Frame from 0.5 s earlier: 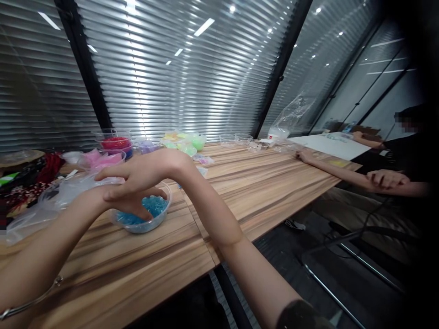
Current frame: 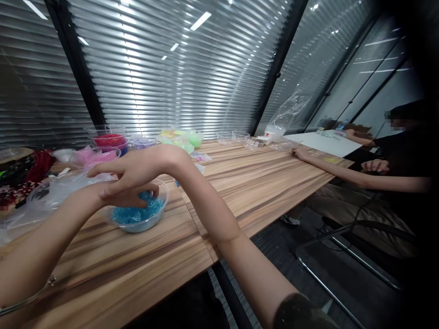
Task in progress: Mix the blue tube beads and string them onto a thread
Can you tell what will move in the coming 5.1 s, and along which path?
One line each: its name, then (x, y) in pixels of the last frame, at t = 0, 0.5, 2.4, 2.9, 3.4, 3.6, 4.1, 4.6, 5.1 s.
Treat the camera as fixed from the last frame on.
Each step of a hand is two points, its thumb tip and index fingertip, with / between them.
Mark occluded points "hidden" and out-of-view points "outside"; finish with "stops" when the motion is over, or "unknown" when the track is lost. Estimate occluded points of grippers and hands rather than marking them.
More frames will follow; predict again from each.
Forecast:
small clear zip bag: (200, 169) (200, 169) (200, 169) (191, 164) (179, 158) (173, 154) (140, 156) (134, 154) (122, 149)

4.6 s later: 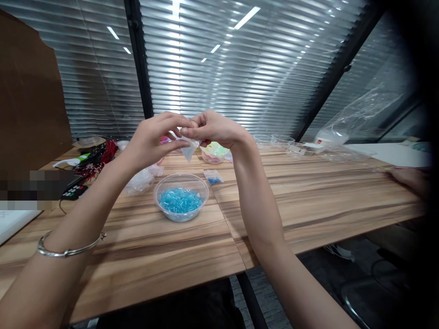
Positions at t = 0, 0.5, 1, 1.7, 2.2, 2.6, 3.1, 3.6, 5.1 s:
small clear zip bag: (189, 148) (183, 142) (185, 144) (188, 152) (185, 155) (180, 160) (175, 165) (171, 170) hidden
left hand: (191, 144)/(195, 130) (182, 126)/(179, 110) (181, 136)/(176, 128) (202, 159)/(194, 123) (198, 162)/(195, 131) (171, 177)/(186, 173) (176, 177)/(186, 184) (187, 206)/(203, 192) (184, 196)/(192, 195)
right hand: (176, 135)/(198, 138) (169, 91)/(182, 127) (171, 119)/(186, 129) (193, 145)/(197, 155) (190, 153)/(198, 164) (194, 146)/(207, 158) (189, 152)/(203, 160) (186, 156)/(199, 161) (182, 158)/(192, 161)

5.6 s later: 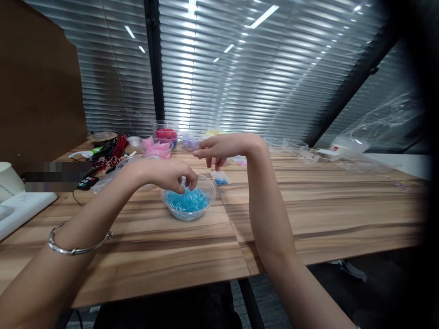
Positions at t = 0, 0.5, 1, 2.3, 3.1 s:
handful of blue tube beads: (193, 185) (192, 181) (191, 177) (194, 173) hidden
left hand: (185, 192)/(192, 193) (190, 207)/(211, 200) (192, 186)/(200, 185) (198, 181)/(207, 181) (212, 171)/(205, 190)
right hand: (190, 156)/(200, 161) (186, 161)/(194, 165) (192, 165)/(194, 166) (187, 159)/(194, 166) (178, 149)/(188, 162)

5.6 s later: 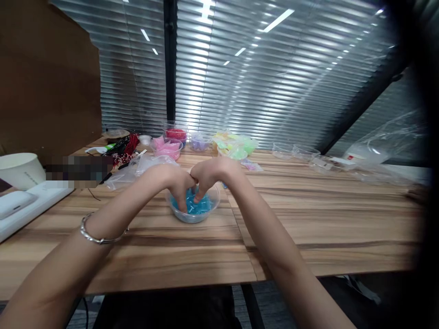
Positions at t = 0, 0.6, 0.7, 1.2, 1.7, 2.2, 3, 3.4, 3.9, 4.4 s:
clear plastic bowl of blue tube beads: (193, 203) (187, 198) (187, 197) (188, 196) (184, 197) (188, 195) stops
handful of blue tube beads: hidden (188, 192) (189, 188) (186, 172) (184, 193) (189, 187) (188, 169) (191, 173) (187, 190) (188, 184)
left hand: (183, 213)/(194, 197) (182, 201)/(195, 193) (184, 195)/(196, 189) (187, 180)/(192, 181) unknown
right hand: (197, 204)/(195, 193) (199, 197)/(194, 192) (199, 194)/(196, 189) (195, 180)/(190, 178) (197, 204)/(189, 192) (200, 193)/(193, 188) (194, 179)/(186, 174) (196, 184)/(187, 180) (195, 204)/(192, 191) (198, 195)/(194, 190)

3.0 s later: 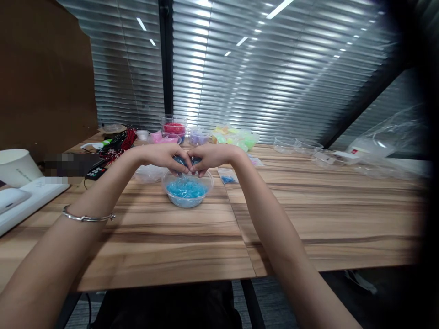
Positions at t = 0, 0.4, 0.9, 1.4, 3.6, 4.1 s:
handful of blue tube beads: (187, 164) (190, 168) (186, 186) (187, 179) (186, 177) (185, 173)
right hand: (193, 174)/(184, 169) (195, 180)/(186, 175) (195, 200)/(191, 186) (197, 190)/(193, 186) (191, 190)/(186, 179) (189, 184)/(185, 176)

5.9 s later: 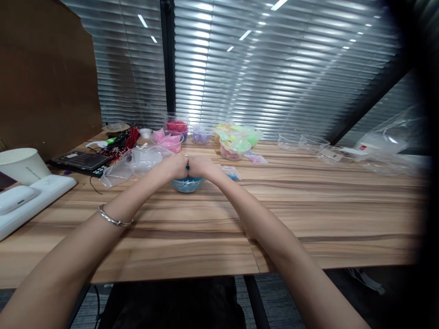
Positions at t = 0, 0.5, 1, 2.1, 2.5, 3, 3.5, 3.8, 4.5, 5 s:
handful of blue tube beads: (187, 168) (188, 168) (188, 168) (187, 163) stops
left hand: (186, 173)/(188, 166) (187, 170)/(187, 167) (186, 173)/(185, 168) (182, 167)/(186, 162) (181, 165)/(185, 161) (184, 162)/(187, 158) (183, 160)/(184, 158) (182, 158)/(182, 158) (181, 159)/(183, 157) (185, 164)/(188, 159)
right hand: (187, 171)/(184, 165) (185, 171)/(183, 164) (187, 171)/(185, 167) (189, 168)/(186, 163) (190, 166)/(188, 161) (190, 162)/(188, 159) (188, 160)/(189, 159) (191, 157)/(189, 158) (191, 158)/(189, 157) (191, 162)/(188, 160)

